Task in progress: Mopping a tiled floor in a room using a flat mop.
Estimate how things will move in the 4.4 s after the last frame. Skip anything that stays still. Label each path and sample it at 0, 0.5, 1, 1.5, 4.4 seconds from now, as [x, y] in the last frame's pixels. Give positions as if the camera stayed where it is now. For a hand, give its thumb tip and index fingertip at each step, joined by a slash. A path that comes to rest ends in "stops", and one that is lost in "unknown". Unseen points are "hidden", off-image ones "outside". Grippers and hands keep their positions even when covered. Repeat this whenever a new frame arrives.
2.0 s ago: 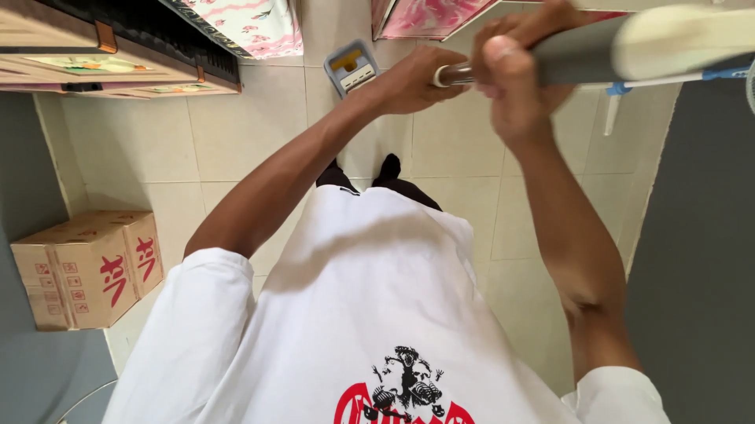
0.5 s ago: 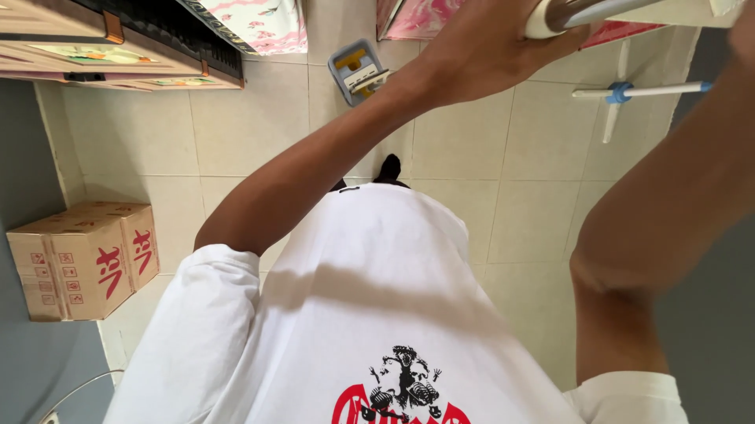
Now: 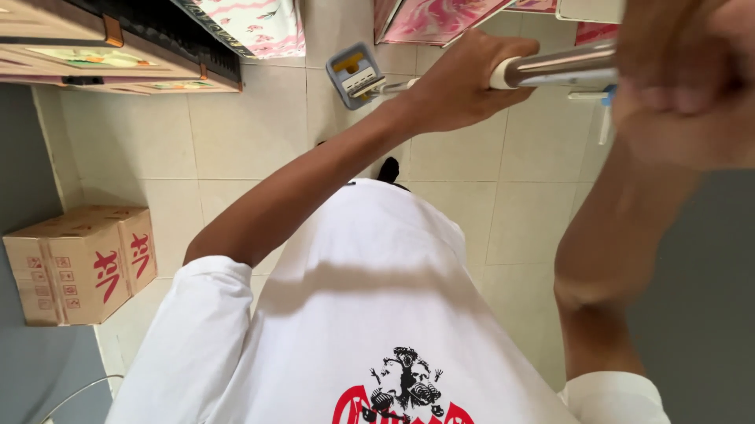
flat mop with metal handle: [519, 72] [439, 88] [444, 90] [427, 101] [534, 48]
left hand: [530, 83]/[508, 81] [451, 106]/[445, 107] [451, 99]/[450, 98] [442, 107]/[421, 106] [492, 79]/[481, 69]
right hand: [697, 42]/[695, 84] [470, 70]/[483, 87] [477, 63]/[494, 84] [452, 87]/[482, 88] unknown

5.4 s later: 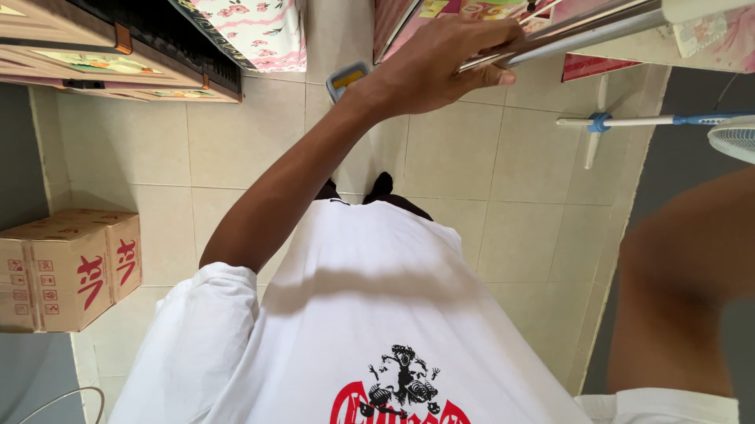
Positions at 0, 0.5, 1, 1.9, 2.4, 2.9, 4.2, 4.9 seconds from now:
flat mop with metal handle: [549, 38] [524, 22] [457, 60] [520, 61] [481, 69] [529, 64] [516, 38] [463, 67]
left hand: [520, 79]/[503, 62] [500, 55]/[488, 39] [420, 80]/[421, 69] [468, 82]/[461, 67] [432, 91]/[434, 79] [469, 90]/[473, 70] [522, 56]/[526, 51] [454, 73]/[481, 33]

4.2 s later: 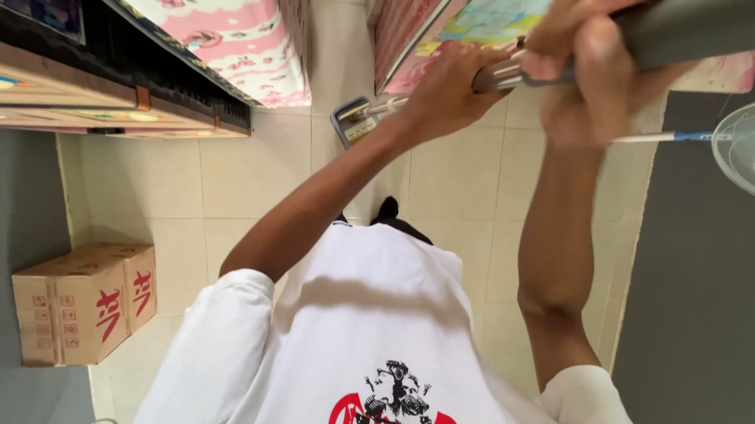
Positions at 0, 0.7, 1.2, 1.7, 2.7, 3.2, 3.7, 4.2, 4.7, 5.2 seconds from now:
flat mop with metal handle: [495, 78] [446, 107] [467, 28] [476, 16] [438, 62] [446, 64] [446, 41] [436, 39] [438, 44] [434, 59]
left hand: [507, 89]/[511, 84] [442, 108]/[464, 72] [457, 98]/[474, 61] [494, 54]/[510, 10] [437, 64]/[445, 34] [444, 61]/[446, 64] [449, 70]/[445, 34] [417, 82]/[416, 45] [426, 78]/[434, 55] [423, 89]/[424, 66]
right hand: [602, 29]/[584, 56] [402, 88]/[424, 92] [444, 7]/[439, 1] [449, 1]/outside [409, 45]/[422, 53] [426, 54]/[445, 61] [414, 16]/[424, 34] outside outside outside

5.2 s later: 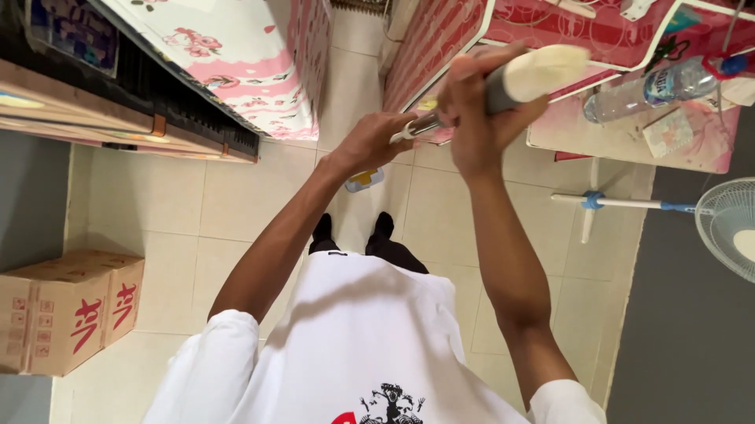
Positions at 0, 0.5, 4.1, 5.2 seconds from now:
left hand: [416, 145]/[418, 126] [426, 152]/[435, 124] [346, 168]/[348, 157] [389, 125]/[385, 122]
right hand: [455, 62]/[467, 74] [483, 77]/[526, 59] unknown

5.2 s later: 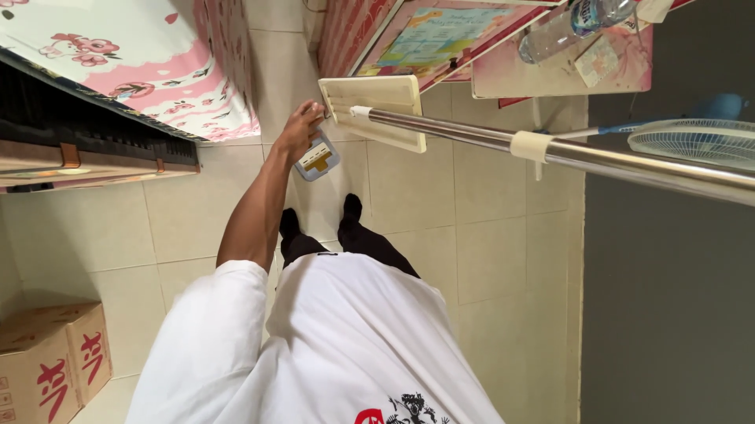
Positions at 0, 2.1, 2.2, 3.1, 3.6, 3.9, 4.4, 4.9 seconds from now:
flat mop with metal handle: hidden hidden [485, 158] [439, 174] [448, 185] [453, 184] [468, 191] [534, 200]
left hand: [317, 99]/[313, 97] [414, 133]/[415, 120] [453, 158]/[457, 123] [452, 203]/[459, 196] [433, 187]/[432, 183] [448, 182]/[443, 185] [455, 189]/[442, 193] [508, 196]/[495, 202]

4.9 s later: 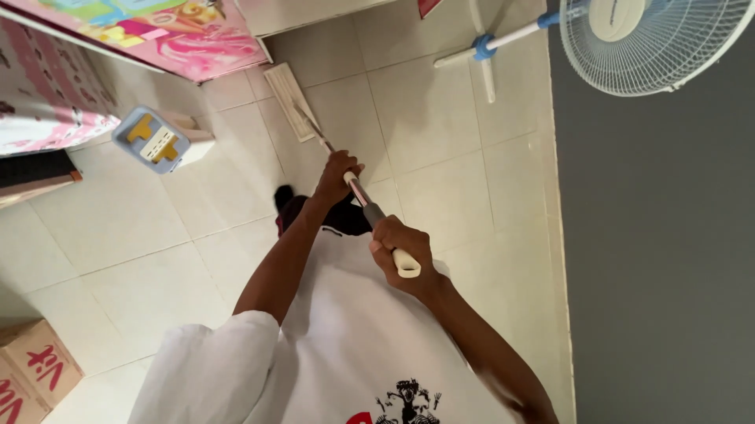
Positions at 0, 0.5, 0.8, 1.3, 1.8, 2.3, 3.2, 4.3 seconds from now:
flat mop with metal handle: [350, 178] [375, 133] [384, 93] [444, 58] [486, 54] [507, 100] [369, 190] [559, 164]
left hand: [364, 162]/[349, 173] [381, 124]/[367, 131] [379, 99]/[369, 101] [437, 66]/[426, 76] [481, 70]/[462, 76] [496, 109]/[473, 115] [363, 187]/[350, 195] [534, 160]/[524, 160]
right hand: [372, 239]/[392, 259] [403, 197]/[412, 213] [436, 136]/[436, 153] [472, 103]/[476, 124] [519, 89]/[519, 114] [594, 125]/[590, 150] [444, 212]/[453, 227] [642, 202]/[653, 220]

